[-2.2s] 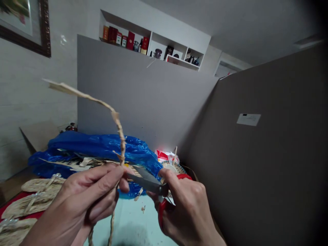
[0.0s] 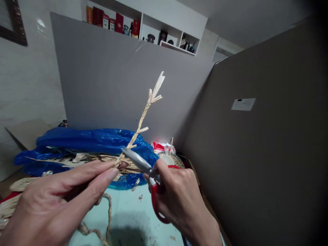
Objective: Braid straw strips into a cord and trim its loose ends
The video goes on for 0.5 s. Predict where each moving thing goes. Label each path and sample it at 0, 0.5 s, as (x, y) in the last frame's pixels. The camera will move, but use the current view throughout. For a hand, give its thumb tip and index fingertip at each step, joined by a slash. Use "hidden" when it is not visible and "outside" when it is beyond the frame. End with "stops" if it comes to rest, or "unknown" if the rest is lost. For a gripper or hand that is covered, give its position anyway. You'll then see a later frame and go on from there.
braided straw cord: (121, 159) (126, 166)
right hand: (161, 181)/(158, 183) (154, 185)/(163, 183)

